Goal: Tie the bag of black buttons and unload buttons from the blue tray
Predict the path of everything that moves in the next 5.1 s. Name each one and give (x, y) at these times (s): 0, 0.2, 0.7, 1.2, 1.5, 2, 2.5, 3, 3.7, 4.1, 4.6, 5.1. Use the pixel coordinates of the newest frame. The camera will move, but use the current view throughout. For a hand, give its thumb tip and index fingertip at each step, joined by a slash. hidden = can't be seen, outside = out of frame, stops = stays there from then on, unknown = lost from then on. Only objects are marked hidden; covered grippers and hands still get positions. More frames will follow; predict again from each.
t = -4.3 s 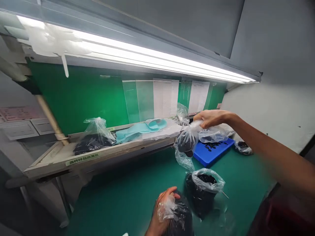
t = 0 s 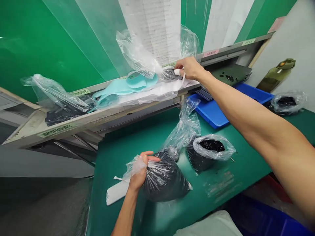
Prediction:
large clear bag of black buttons: (163, 178) (162, 178) (161, 177) (157, 188) (155, 185) (155, 181) (152, 181) (151, 190) (149, 189) (149, 186) (149, 181) (148, 193)
left hand: (147, 154)/(153, 156) (144, 153)/(150, 155) (141, 154)/(145, 155) (142, 149)/(142, 154) (150, 149)/(150, 153) (152, 146)/(152, 149) (147, 148)/(147, 152) (140, 152)/(143, 154) (134, 163)/(139, 163) (135, 154)/(136, 155) (139, 149)/(139, 149) (143, 157)/(142, 161)
right hand: (178, 72)/(175, 71) (174, 71)/(173, 72) (181, 168)/(173, 158) (173, 178)/(169, 170) (167, 180)/(166, 163) (168, 179)/(166, 163) (169, 194)/(169, 171) (177, 201)/(169, 177) (179, 195)/(170, 178) (179, 195)/(172, 178) (179, 194)/(172, 178) (168, 173)/(161, 163)

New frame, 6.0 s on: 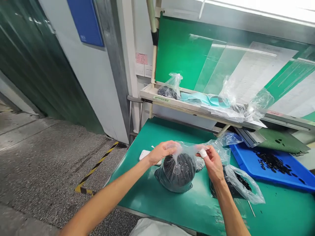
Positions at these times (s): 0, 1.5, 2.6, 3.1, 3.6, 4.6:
large clear bag of black buttons: (176, 171) (191, 167) (185, 169) (184, 169) (181, 169) (182, 171)
left hand: (178, 149)/(180, 147) (180, 139)/(171, 142) (166, 151)/(168, 147) (171, 154)/(163, 156) (167, 148)/(169, 149) (173, 164)/(163, 173)
right hand: (200, 150)/(199, 149) (210, 148)/(207, 149) (207, 163)/(200, 152) (202, 163)/(201, 162) (198, 160)/(199, 159) (190, 166)/(184, 165)

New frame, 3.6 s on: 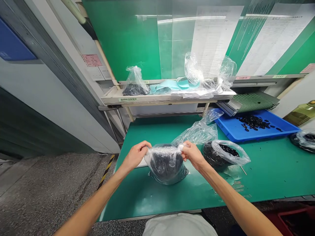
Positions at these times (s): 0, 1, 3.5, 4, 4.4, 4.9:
large clear bag of black buttons: (166, 165) (166, 166) (163, 171) (163, 172) (161, 166) (169, 160)
left hand: (147, 149)/(150, 149) (155, 164)/(150, 175) unknown
right hand: (180, 150)/(183, 148) (171, 160)/(169, 160) (174, 158)/(179, 159) (164, 149)/(172, 148) (170, 150)/(169, 151) (175, 153)/(171, 147)

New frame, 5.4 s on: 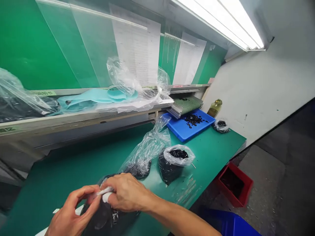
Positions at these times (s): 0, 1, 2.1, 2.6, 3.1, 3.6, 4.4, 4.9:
large clear bag of black buttons: (108, 215) (106, 232) (109, 225) (108, 219) (108, 196) (106, 197) (112, 206) (112, 206)
left hand: (94, 197)/(88, 193) (85, 216)/(95, 208) outside (85, 210)/(73, 223) (92, 167)/(81, 177) (87, 174)/(86, 179) (93, 177)/(90, 186) (96, 179)/(99, 177)
right hand: (103, 199)/(92, 193) (97, 211)/(99, 213) (113, 189)/(109, 192) (113, 176)/(110, 175) (135, 184)/(134, 180) (129, 189)/(130, 180) (138, 194)/(139, 187) (131, 198)/(132, 186)

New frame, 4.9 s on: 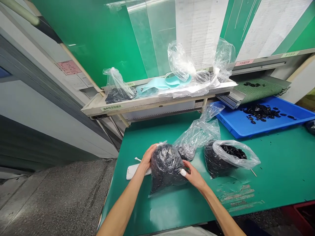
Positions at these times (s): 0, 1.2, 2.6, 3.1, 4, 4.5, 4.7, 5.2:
large clear bag of black buttons: (167, 168) (173, 167) (166, 180) (162, 177) (168, 167) (174, 178) (173, 173) (167, 172)
left hand: (158, 145)/(159, 145) (161, 164)/(164, 161) (161, 174)/(166, 181) (166, 181)/(170, 185) unknown
right hand: (181, 169)/(180, 161) (188, 163)/(184, 155) (180, 173)/(175, 178) (171, 184)/(161, 181) (162, 184)/(166, 177) (172, 173)/(171, 169) (171, 157)/(168, 156) (168, 149)/(170, 151)

